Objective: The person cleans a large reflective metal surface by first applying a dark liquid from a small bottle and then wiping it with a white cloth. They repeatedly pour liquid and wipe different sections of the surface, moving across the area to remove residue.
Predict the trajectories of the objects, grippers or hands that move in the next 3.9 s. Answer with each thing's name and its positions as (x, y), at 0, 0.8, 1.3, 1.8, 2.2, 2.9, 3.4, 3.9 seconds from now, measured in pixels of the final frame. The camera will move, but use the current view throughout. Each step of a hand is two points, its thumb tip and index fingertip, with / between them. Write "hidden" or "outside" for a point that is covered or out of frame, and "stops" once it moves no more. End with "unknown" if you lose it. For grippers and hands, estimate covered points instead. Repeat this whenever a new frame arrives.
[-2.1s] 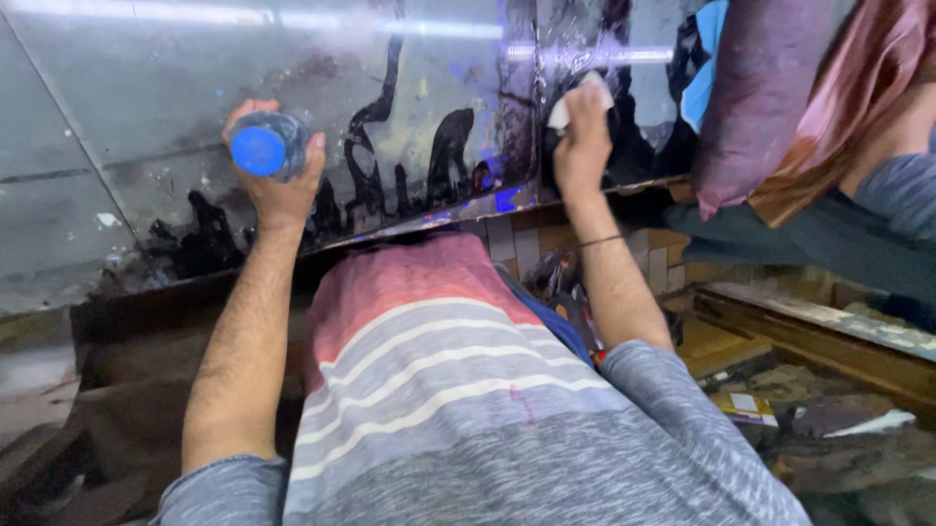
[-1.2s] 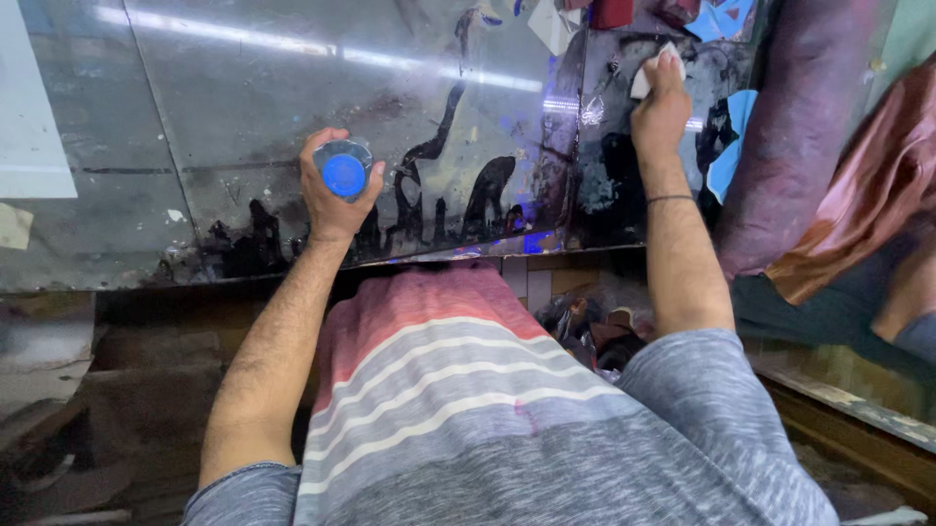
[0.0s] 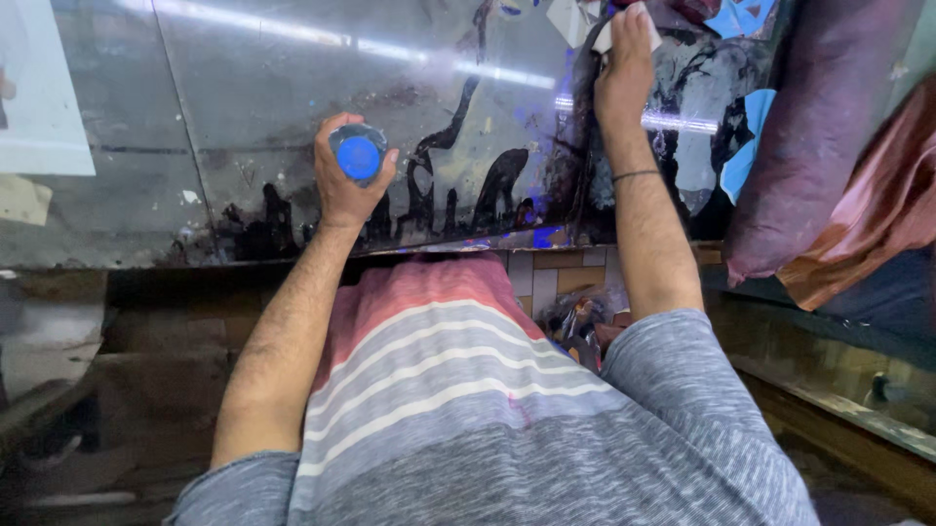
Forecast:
clear plastic bottle with blue cap: (358, 153) (362, 148) (360, 147) (358, 149) (352, 141) (356, 126) (353, 130) (350, 131)
white cloth: (626, 31) (737, 73) (686, 74) (692, 55) (718, 73) (645, 158) (682, 151) (681, 123)
left hand: (393, 159)/(342, 123) (404, 150)/(360, 112) (406, 149)/(367, 112) (402, 153)/(361, 115) (401, 147)/(361, 107) (403, 129)/(362, 90) (399, 130)/(358, 89) (396, 140)/(357, 102)
right hand: (615, 63)/(615, 29) (705, 77)/(733, 34) (693, 102)/(707, 61) (656, 77)/(672, 30) (694, 95)/(714, 53) (638, 179)/(647, 146) (661, 157)/(669, 120) (654, 156)/(666, 121)

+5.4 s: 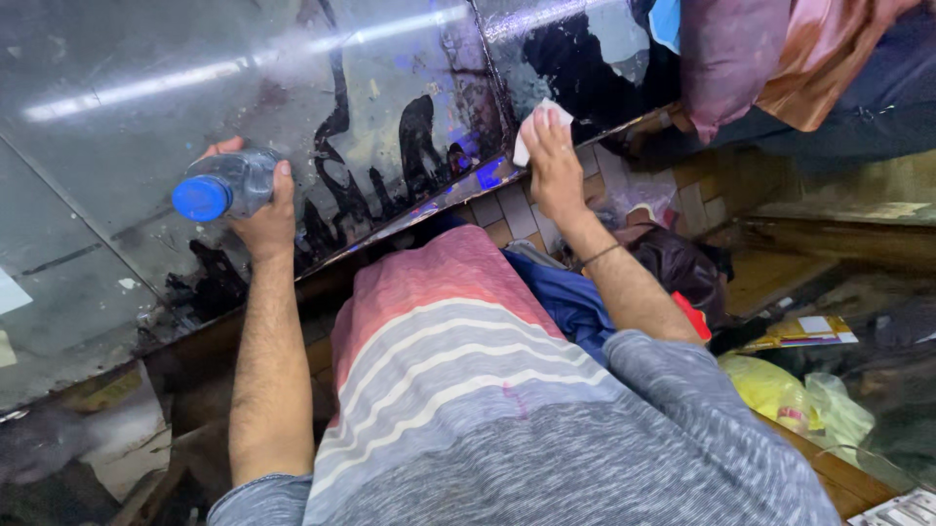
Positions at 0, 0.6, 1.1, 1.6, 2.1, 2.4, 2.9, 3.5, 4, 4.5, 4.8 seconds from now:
clear plastic bottle with blue cap: (231, 186) (227, 188) (241, 191) (258, 202) (250, 201) (243, 190) (246, 182) (257, 190) (243, 206) stops
white cloth: (541, 131) (613, 110) (573, 136) (554, 159) (532, 83) (547, 121) (543, 148) (552, 152) (557, 107) (620, 134) (613, 27)
left hand: (285, 165)/(222, 147) (286, 169)/(226, 155) (295, 168)/(236, 154) (310, 182)/(249, 170) (304, 181)/(258, 167) (297, 171)/(249, 159) (297, 169)/(251, 164) (310, 181)/(265, 169) (302, 181)/(258, 166) (302, 175)/(252, 162) (309, 180)/(268, 162)
right hand: (555, 146)/(545, 115) (588, 149)/(580, 115) (578, 152)/(576, 119) (561, 169)/(543, 154) (539, 98)/(513, 78) (553, 140)/(531, 123) (547, 153)/(536, 148) (555, 155)/(545, 148) (558, 127)/(548, 104) (609, 143)/(604, 124) (601, 59)/(598, 36)

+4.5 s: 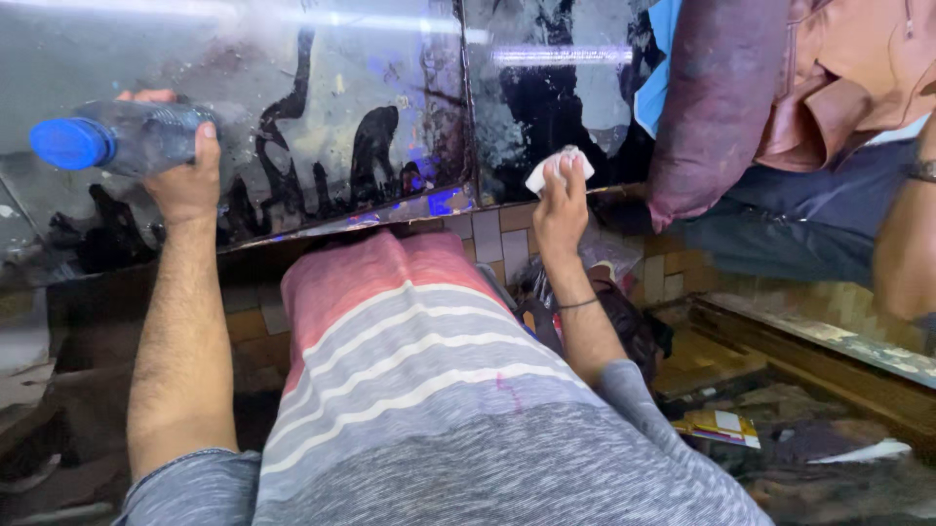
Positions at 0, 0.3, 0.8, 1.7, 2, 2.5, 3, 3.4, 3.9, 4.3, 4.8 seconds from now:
clear plastic bottle with blue cap: (129, 139) (128, 136) (140, 141) (142, 139) (138, 151) (133, 155) (110, 154) (111, 129) (112, 122) (124, 129) (116, 128)
white cloth: (559, 171) (569, 67) (557, 58) (570, 83) (563, 148) outside outside (588, 154) (595, 19) (607, 109) hidden
left hand: (209, 126)/(149, 95) (216, 132)/(170, 100) (221, 132)/(159, 102) (218, 129)/(160, 102) (209, 137)/(134, 108) (210, 146)/(152, 117) (199, 141)/(140, 112) (206, 124)/(126, 91) (204, 118)/(132, 86) (209, 120)/(153, 89) (206, 121)/(151, 89)
right hand: (548, 178)/(545, 158) (554, 95)/(554, 72) (551, 98)/(549, 73) (558, 104)/(553, 78) (554, 164)/(553, 138) (510, 24)/outside outside (561, 168)/(588, 141) (568, 49)/(594, 12) (582, 106)/(614, 81) unknown

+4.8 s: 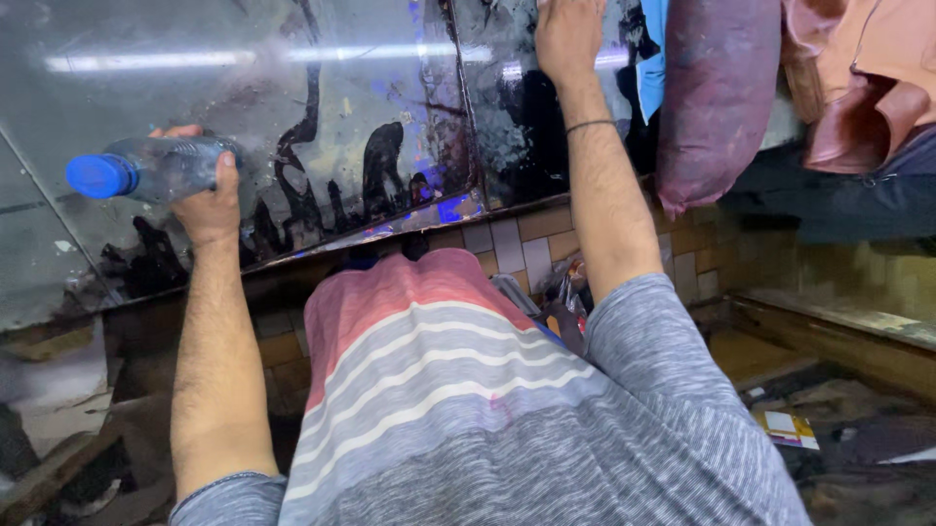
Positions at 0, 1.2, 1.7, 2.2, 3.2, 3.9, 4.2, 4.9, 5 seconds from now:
clear plastic bottle with blue cap: (155, 169) (8, 227) outside outside (8, 145) (6, 148) outside outside outside
white cloth: hidden (464, 84) (497, 105) (410, 47) outside outside outside (312, 73) (225, 173)
left hand: (233, 157)/(184, 131) (87, 199)/(11, 171) (72, 130)/(3, 95) (63, 127)/outside (80, 144)/(0, 110) (72, 142)/outside (56, 132)/outside (62, 118)/outside (63, 120)/outside

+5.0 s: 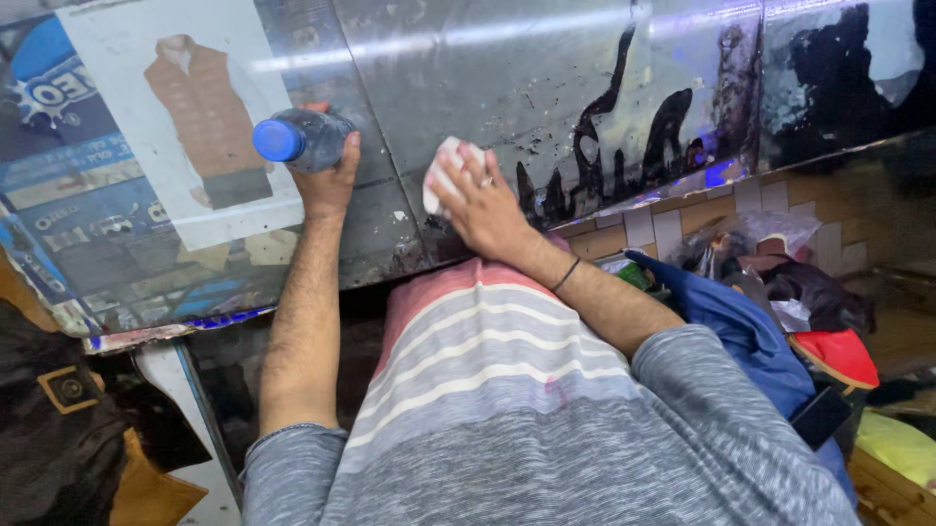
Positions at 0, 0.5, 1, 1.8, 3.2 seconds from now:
clear plastic bottle with blue cap: (304, 140) (302, 143) (297, 141) (309, 142) (266, 144)
white cloth: (453, 174) (587, 92) (732, 143) (716, 133) (542, 23)
left hand: (357, 134)/(319, 108) (362, 139)/(322, 113) (360, 139)/(323, 113) (368, 140)/(331, 116) (329, 137)/(277, 114)
right hand: (454, 208)/(441, 171) (557, 125)/(575, 80) (700, 161)/(724, 131) (681, 153)/(707, 119) (523, 63)/(521, 17)

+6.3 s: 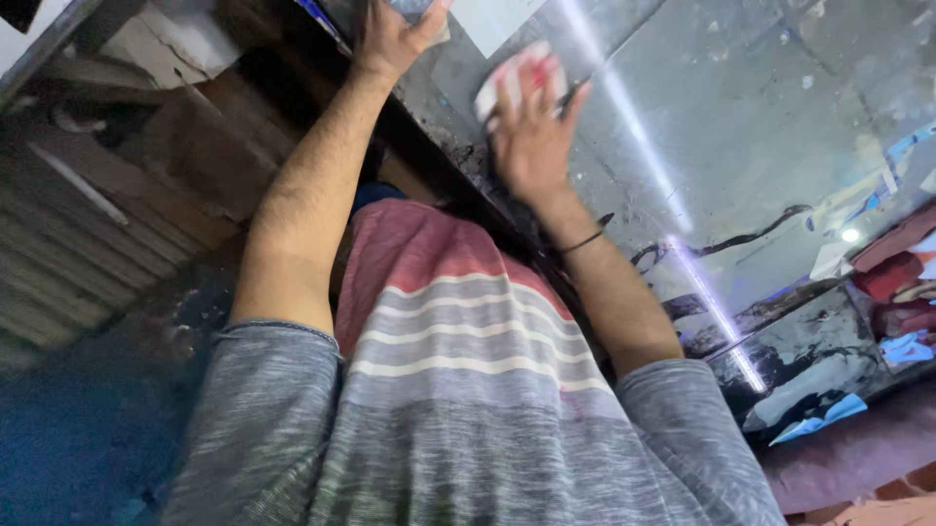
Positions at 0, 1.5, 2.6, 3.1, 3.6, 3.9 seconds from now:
clear plastic bottle with blue cap: (415, 12) outside outside outside outside outside
white cloth: (521, 83) (400, 19) outside outside outside outside
left hand: (441, 1)/outside outside outside outside outside outside
right hand: (500, 124)/(507, 71) (390, 55)/(394, 1) outside outside outside outside

